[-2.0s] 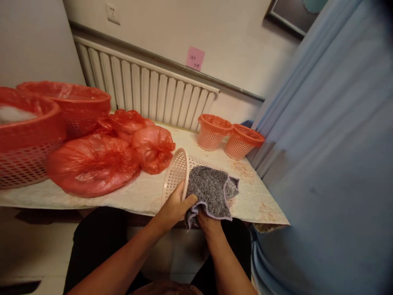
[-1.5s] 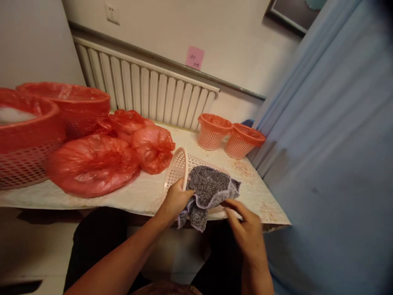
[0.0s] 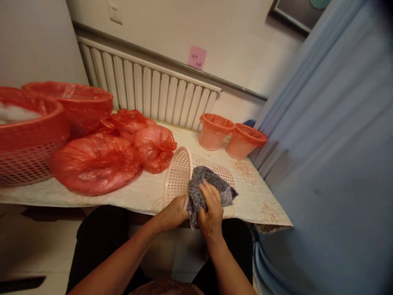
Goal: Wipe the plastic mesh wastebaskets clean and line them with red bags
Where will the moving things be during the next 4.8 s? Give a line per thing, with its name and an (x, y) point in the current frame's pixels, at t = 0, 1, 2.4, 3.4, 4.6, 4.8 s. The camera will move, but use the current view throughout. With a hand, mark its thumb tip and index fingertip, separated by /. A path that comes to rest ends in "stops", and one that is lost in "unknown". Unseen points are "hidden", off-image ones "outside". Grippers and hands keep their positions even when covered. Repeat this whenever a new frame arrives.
pale pink mesh wastebasket: (198, 182) (200, 190) (198, 188) (199, 186) stops
gray cleaning cloth with purple trim: (209, 191) (211, 185) (216, 187) (206, 193) (227, 195) (213, 200)
left hand: (195, 212)/(202, 208) (199, 217)/(203, 205) (190, 212)/(196, 203) (192, 208)/(199, 204) (192, 206)/(200, 194) (195, 205)/(202, 193)
right hand: (206, 206)/(202, 184) (203, 195)/(197, 174) (214, 195)/(209, 175) (198, 203)/(194, 183) (227, 204)/(227, 190) (211, 211)/(210, 192)

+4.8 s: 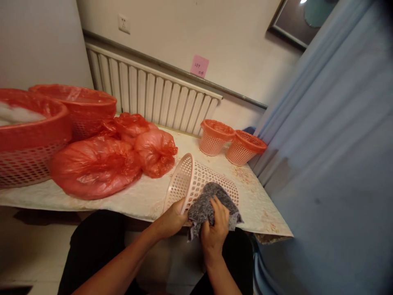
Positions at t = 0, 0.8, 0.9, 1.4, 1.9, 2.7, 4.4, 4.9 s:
gray cleaning cloth with purple trim: (213, 207) (210, 192) (211, 192) (228, 195) (208, 203) (227, 190) hidden hidden
left hand: (195, 213)/(202, 200) (197, 221)/(201, 213) (200, 220)/(202, 203) (196, 217)/(204, 202) (197, 224)/(205, 219) (204, 223)/(211, 205) (188, 231)/(204, 223) (189, 229)/(200, 220)
right hand: (211, 218)/(211, 199) (204, 205)/(200, 183) (205, 206)/(201, 183) (229, 204)/(230, 190) (205, 214)/(203, 192) (227, 195)/(224, 182) unknown

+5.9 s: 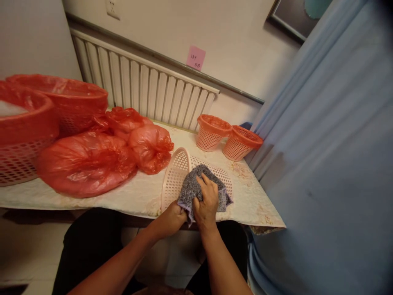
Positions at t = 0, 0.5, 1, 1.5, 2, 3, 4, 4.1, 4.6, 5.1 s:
gray cleaning cloth with purple trim: (203, 190) (226, 184) (205, 192) (206, 184) (225, 183) (206, 185) (203, 192) (205, 187) (206, 187) (219, 196)
left hand: (188, 212)/(199, 206) (186, 213)/(196, 194) (189, 214)/(198, 206) (191, 216)/(196, 210) (192, 210)/(202, 199) (189, 217)/(196, 211) (186, 222)/(188, 227) (185, 219)/(189, 224) (193, 214)/(202, 207) (192, 212)/(202, 208)
right hand: (199, 196)/(196, 177) (230, 189)/(230, 177) (200, 204)/(197, 184) (201, 190)/(196, 171) (229, 189)/(228, 178) (202, 194)/(196, 174) (200, 205)/(194, 184) (201, 197)/(195, 176) (205, 197)/(198, 177) (221, 205)/(222, 191)

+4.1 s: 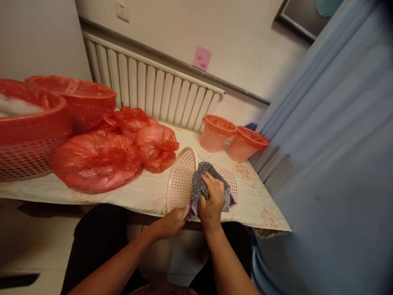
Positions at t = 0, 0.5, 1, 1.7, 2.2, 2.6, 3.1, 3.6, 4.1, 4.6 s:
pale pink mesh wastebasket: (200, 183) (199, 182) (199, 181) (199, 183) (199, 181) (199, 182) (198, 181) (199, 181) (203, 177) (205, 174)
gray cleaning cloth with purple trim: (210, 187) (211, 187) (223, 196) (209, 187) (229, 184) (208, 201) (207, 184) (208, 186) (211, 182) (212, 181)
left hand: (190, 218)/(194, 223) (198, 213)/(207, 207) (197, 211)/(206, 207) (191, 219)/(194, 220) (194, 211)/(203, 204) (192, 216)/(200, 218) (189, 213)/(188, 220) (187, 210)/(186, 220) (189, 206)/(185, 215) (190, 209)/(186, 215)
right hand: (206, 197)/(201, 176) (210, 196)/(203, 177) (226, 206)/(227, 192) (205, 200)/(200, 178) (232, 191)/(231, 179) (209, 213)/(208, 194) (204, 195)/(198, 175) (203, 196)/(198, 177) (203, 190)/(197, 173) (203, 190)/(198, 172)

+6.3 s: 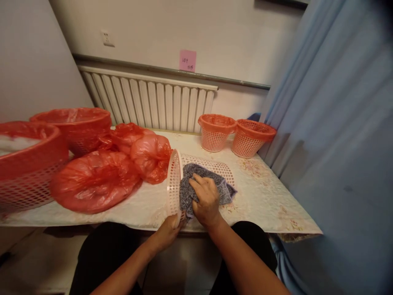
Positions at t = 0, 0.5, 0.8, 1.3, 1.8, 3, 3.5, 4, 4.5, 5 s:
gray cleaning cloth with purple trim: (204, 187) (206, 187) (223, 174) (204, 190) (207, 188) (209, 185) (214, 184) (216, 183) (210, 186) (207, 191)
left hand: (187, 218)/(190, 223) (194, 211)/(198, 205) (192, 212)/(198, 203) (192, 222)/(198, 221) (190, 223)/(193, 227) (191, 220)/(199, 213) (192, 226)/(199, 221) (196, 208)/(200, 198) (194, 212)/(201, 205) (190, 221)/(195, 230)
right hand: (199, 197)/(189, 179) (201, 196)/(190, 180) (228, 178)/(224, 166) (197, 203)/(187, 186) (204, 200)/(193, 181) (205, 197)/(197, 178) (211, 191)/(202, 173) (215, 189)/(207, 173) (208, 196)/(201, 178) (204, 201)/(193, 182)

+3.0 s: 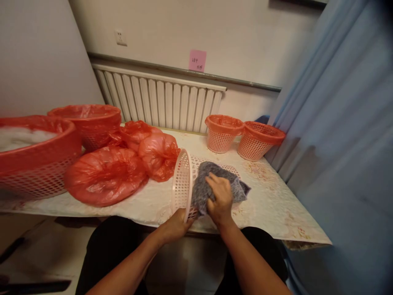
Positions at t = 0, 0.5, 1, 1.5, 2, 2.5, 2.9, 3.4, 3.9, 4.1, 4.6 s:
pale pink mesh wastebasket: (204, 184) (204, 186) (203, 182) (203, 183) (203, 187) (203, 183) (202, 182) (200, 181) (199, 180) (199, 177) (202, 177)
gray cleaning cloth with purple trim: (217, 186) (222, 185) (223, 184) (218, 187) (215, 191) (217, 186) (230, 178) (212, 189) (209, 186) (215, 178) (221, 178)
left hand: (197, 219)/(205, 213) (198, 226)/(205, 221) (203, 208)/(207, 198) (201, 212)/(207, 205) (196, 221)/(201, 230) (202, 210)/(208, 200) (198, 213)/(207, 203) (197, 214)/(205, 208) (195, 209)/(203, 203) (197, 205)/(205, 200) (195, 208)/(204, 202)
right hand: (212, 197)/(205, 178) (219, 192)/(210, 173) (222, 190)/(214, 173) (215, 196)/(209, 178) (211, 201)/(201, 182) (216, 195)/(207, 178) (234, 184)/(232, 170) (208, 201)/(201, 184) (204, 193)/(196, 177) (211, 184)/(203, 168) (218, 186)/(214, 170)

